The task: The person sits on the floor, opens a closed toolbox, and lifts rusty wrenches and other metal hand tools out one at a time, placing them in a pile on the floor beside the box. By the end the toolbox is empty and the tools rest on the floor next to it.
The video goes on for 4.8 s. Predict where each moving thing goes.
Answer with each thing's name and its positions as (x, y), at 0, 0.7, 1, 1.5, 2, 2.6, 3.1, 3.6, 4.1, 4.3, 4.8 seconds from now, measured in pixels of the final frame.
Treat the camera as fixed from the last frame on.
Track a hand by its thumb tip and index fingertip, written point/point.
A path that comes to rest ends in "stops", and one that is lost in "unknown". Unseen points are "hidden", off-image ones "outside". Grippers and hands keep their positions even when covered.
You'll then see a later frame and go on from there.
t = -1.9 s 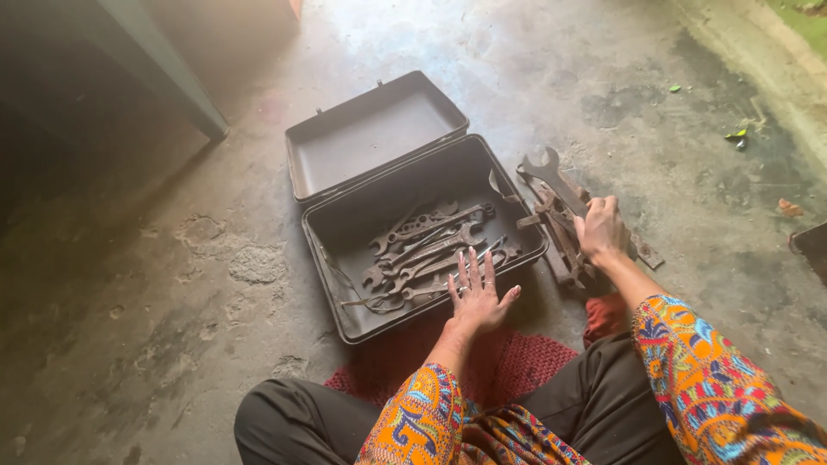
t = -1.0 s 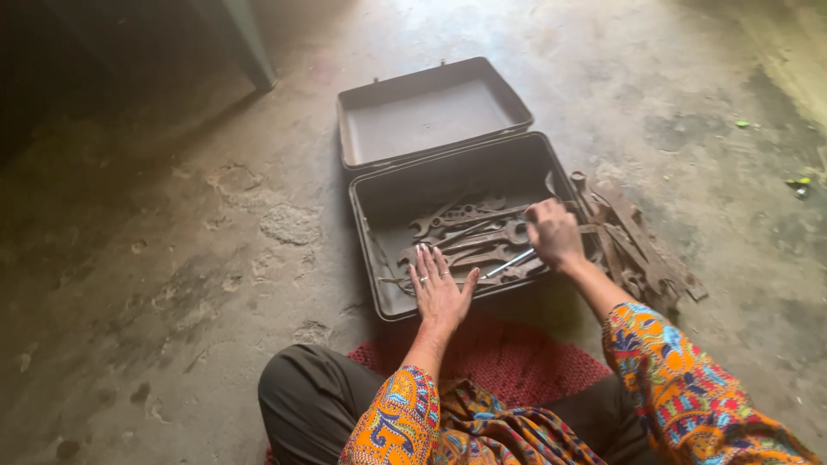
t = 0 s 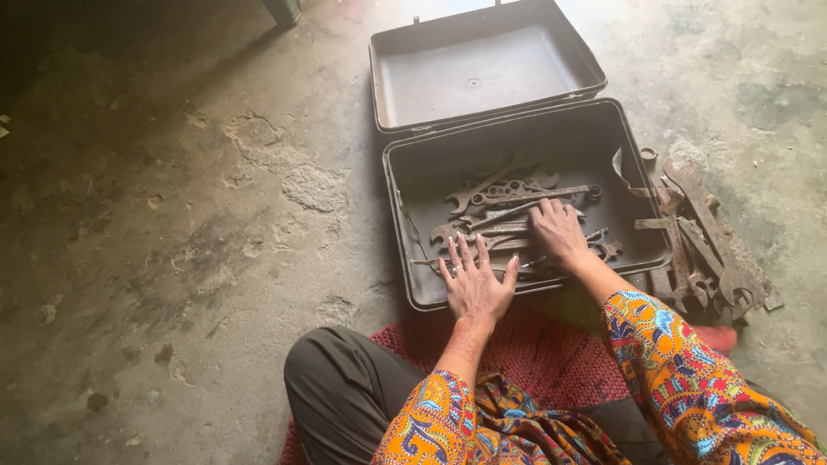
long rusty double open-end wrench: (513, 226) (554, 234) (607, 231) (719, 228) (721, 227) (721, 243) stops
left hand: (514, 261)/(475, 234) (520, 267)/(473, 233) (577, 278)/(529, 235) (638, 289)/(599, 237) (639, 295)/(606, 239) (572, 274)/(526, 237) (576, 272)/(525, 234) (566, 275)/(516, 237) (568, 280)/(508, 232) (569, 281)/(507, 227) (571, 281)/(509, 225)
right hand: (542, 229)/(538, 216) (573, 243)/(566, 234) (614, 240)/(617, 230) (710, 246)/(721, 235) (703, 241)/(718, 231) (593, 226)/(581, 205) (607, 217)/(600, 206) (702, 237)/(708, 224) (645, 214)/(643, 198) (583, 212)/(576, 192) (561, 221)/(560, 204)

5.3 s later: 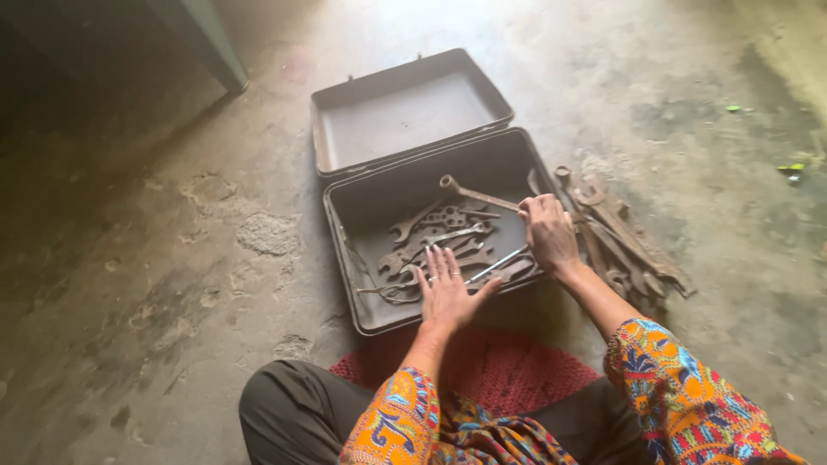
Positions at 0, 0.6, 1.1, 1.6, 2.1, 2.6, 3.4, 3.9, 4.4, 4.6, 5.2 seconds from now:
long rusty ring spanner: (509, 205) (611, 228) (621, 238) (621, 238) (621, 238) (621, 238) hidden hidden hidden hidden hidden
medium rusty open-end wrench: (469, 263) (469, 263) (469, 263) (456, 268) (456, 266) (500, 239) (609, 219) (620, 228) stops
slim rusty open-end wrench: (452, 252) (452, 252) (452, 252) (452, 252) (452, 252) (452, 252) (452, 252) (452, 252) (452, 252) (450, 262) (477, 255)
left hand: (499, 284)/(442, 249) (507, 288)/(484, 252) (473, 289)/(435, 256) (469, 291)/(422, 261) (468, 290)/(421, 261) (465, 290)/(426, 258) (527, 294)/(492, 256) (477, 293)/(438, 260) (464, 297)/(416, 267) stops
right hand: (521, 214)/(524, 207) (619, 243)/(627, 236) (588, 230)/(593, 216) (477, 269)/(473, 259) (491, 273)/(474, 253) (512, 256)/(518, 238) (617, 236)/(625, 221) (557, 235)/(557, 215) (485, 275)/(470, 248) (479, 280)/(470, 250) (481, 256)/(480, 256)

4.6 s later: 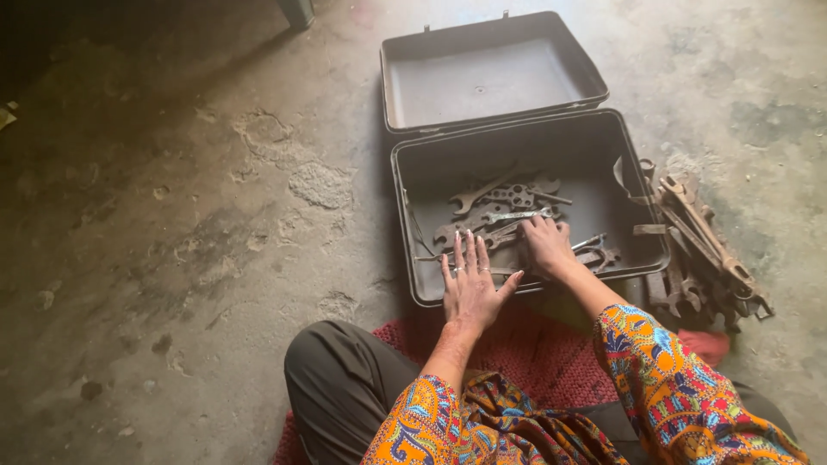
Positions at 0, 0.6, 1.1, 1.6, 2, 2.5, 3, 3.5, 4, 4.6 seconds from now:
slim rusty open-end wrench: (509, 238) (542, 234) (688, 219) (694, 223) (702, 229) (702, 229) (702, 229) hidden hidden hidden
thin shiny metal rod: (576, 247) (576, 247) (576, 247) (576, 247) (576, 247) (564, 257) (566, 259) (601, 210) (720, 219) (717, 220)
left hand: (520, 276)/(476, 236) (517, 276)/(471, 237) (559, 278)/(519, 236) (571, 288)/(533, 245) (569, 284)/(538, 244) (578, 284)/(534, 246) (574, 284)/(532, 250) (570, 283)/(529, 247) (564, 277)/(526, 244) (562, 276)/(526, 245)
right hand: (529, 261)/(524, 228) (539, 237)/(538, 236) (668, 229)/(673, 224) (681, 235)/(689, 225) (642, 225)/(645, 216) (570, 255)/(563, 250) (566, 261)/(563, 256) (602, 213)/(600, 211) (711, 229)/(717, 227) (715, 228)/(713, 222)

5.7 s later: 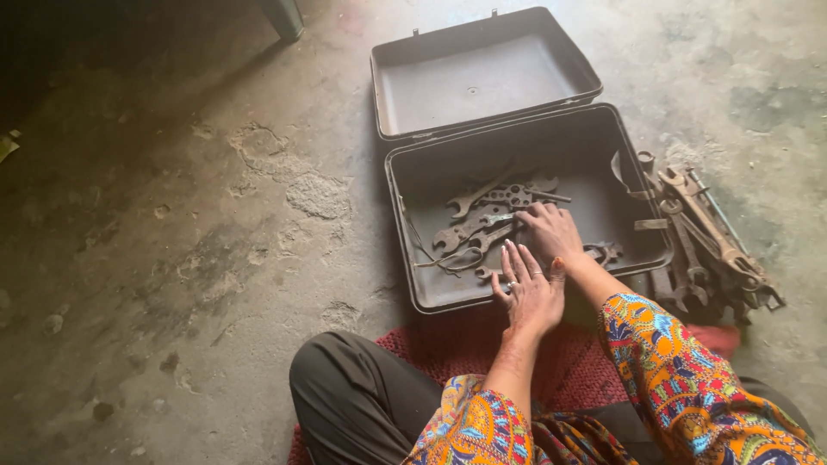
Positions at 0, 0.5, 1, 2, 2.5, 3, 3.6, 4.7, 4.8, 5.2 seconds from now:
short rusty double open-end wrench: (505, 230) (505, 227) (509, 234) (714, 213) (711, 222) stops
small silver wrench: (505, 217) (505, 217) (505, 217) (505, 217) (505, 217) (505, 217) (519, 223) (705, 210) stops
left hand: (562, 263)/(518, 246) (558, 260)/(517, 249) (556, 260)/(514, 247) (560, 276)/(508, 245) (557, 274)/(505, 244) (554, 275)/(500, 241) (554, 274)/(501, 243) (541, 273)/(498, 243) stops
right hand: (532, 235)/(520, 212) (518, 242)/(500, 225) (526, 236)/(524, 225) (704, 209)/(711, 196) (661, 209)/(679, 186) (545, 231)/(544, 207) (542, 233)/(538, 222) (705, 222)/(711, 208) (674, 227)/(696, 204) (657, 204)/(686, 172)

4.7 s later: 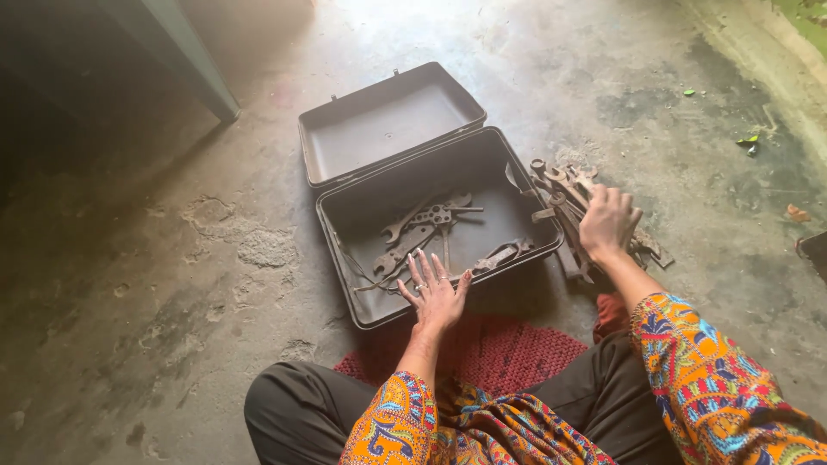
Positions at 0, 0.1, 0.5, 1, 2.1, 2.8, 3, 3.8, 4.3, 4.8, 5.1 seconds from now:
flat multi-hole spanner: (435, 214) (435, 214) (435, 214) (435, 214) (435, 214) (437, 217) (439, 217) (500, 173) (575, 146) (587, 200) (584, 204)
right hand: (595, 204)/(598, 192) (574, 214)/(586, 191) (549, 196)/(564, 166) (456, 245)/(458, 225) (444, 237)/(462, 226) (451, 236)/(464, 225) (448, 234)/(463, 227) (506, 184)/(504, 151) (600, 158)/(580, 149) (631, 216)/(616, 178) (644, 213)/(633, 200)

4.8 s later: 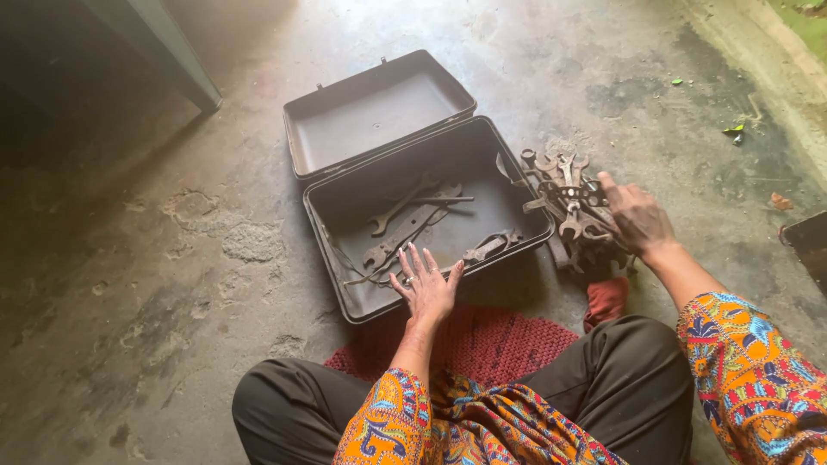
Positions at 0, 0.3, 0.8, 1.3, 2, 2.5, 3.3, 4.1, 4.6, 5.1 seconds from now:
flat multi-hole spanner: (578, 192) (575, 197) (579, 192) (592, 213) hidden hidden hidden hidden hidden hidden
narrow rusty flat metal bar: (443, 199) (443, 199) (443, 199) (443, 199) (443, 199) (428, 209) (491, 178) (560, 207) hidden hidden
left hand: (460, 265)/(421, 250) (460, 264)/(421, 250) (457, 264)/(419, 250) (459, 265)/(421, 251) (467, 265)/(426, 249) (465, 265)/(425, 245) (458, 267)/(421, 248) (457, 266)/(418, 251) (458, 270)/(400, 252) (459, 270)/(397, 250)
right hand: (621, 209)/(607, 170) (634, 206)/(623, 193) (585, 160)/(583, 159) (603, 218)/(591, 208) (466, 216)/(461, 195) (454, 221)/(457, 213) (531, 193)/(530, 188) (571, 222)/(577, 199) (475, 224)/(467, 205) (442, 224)/(424, 205)

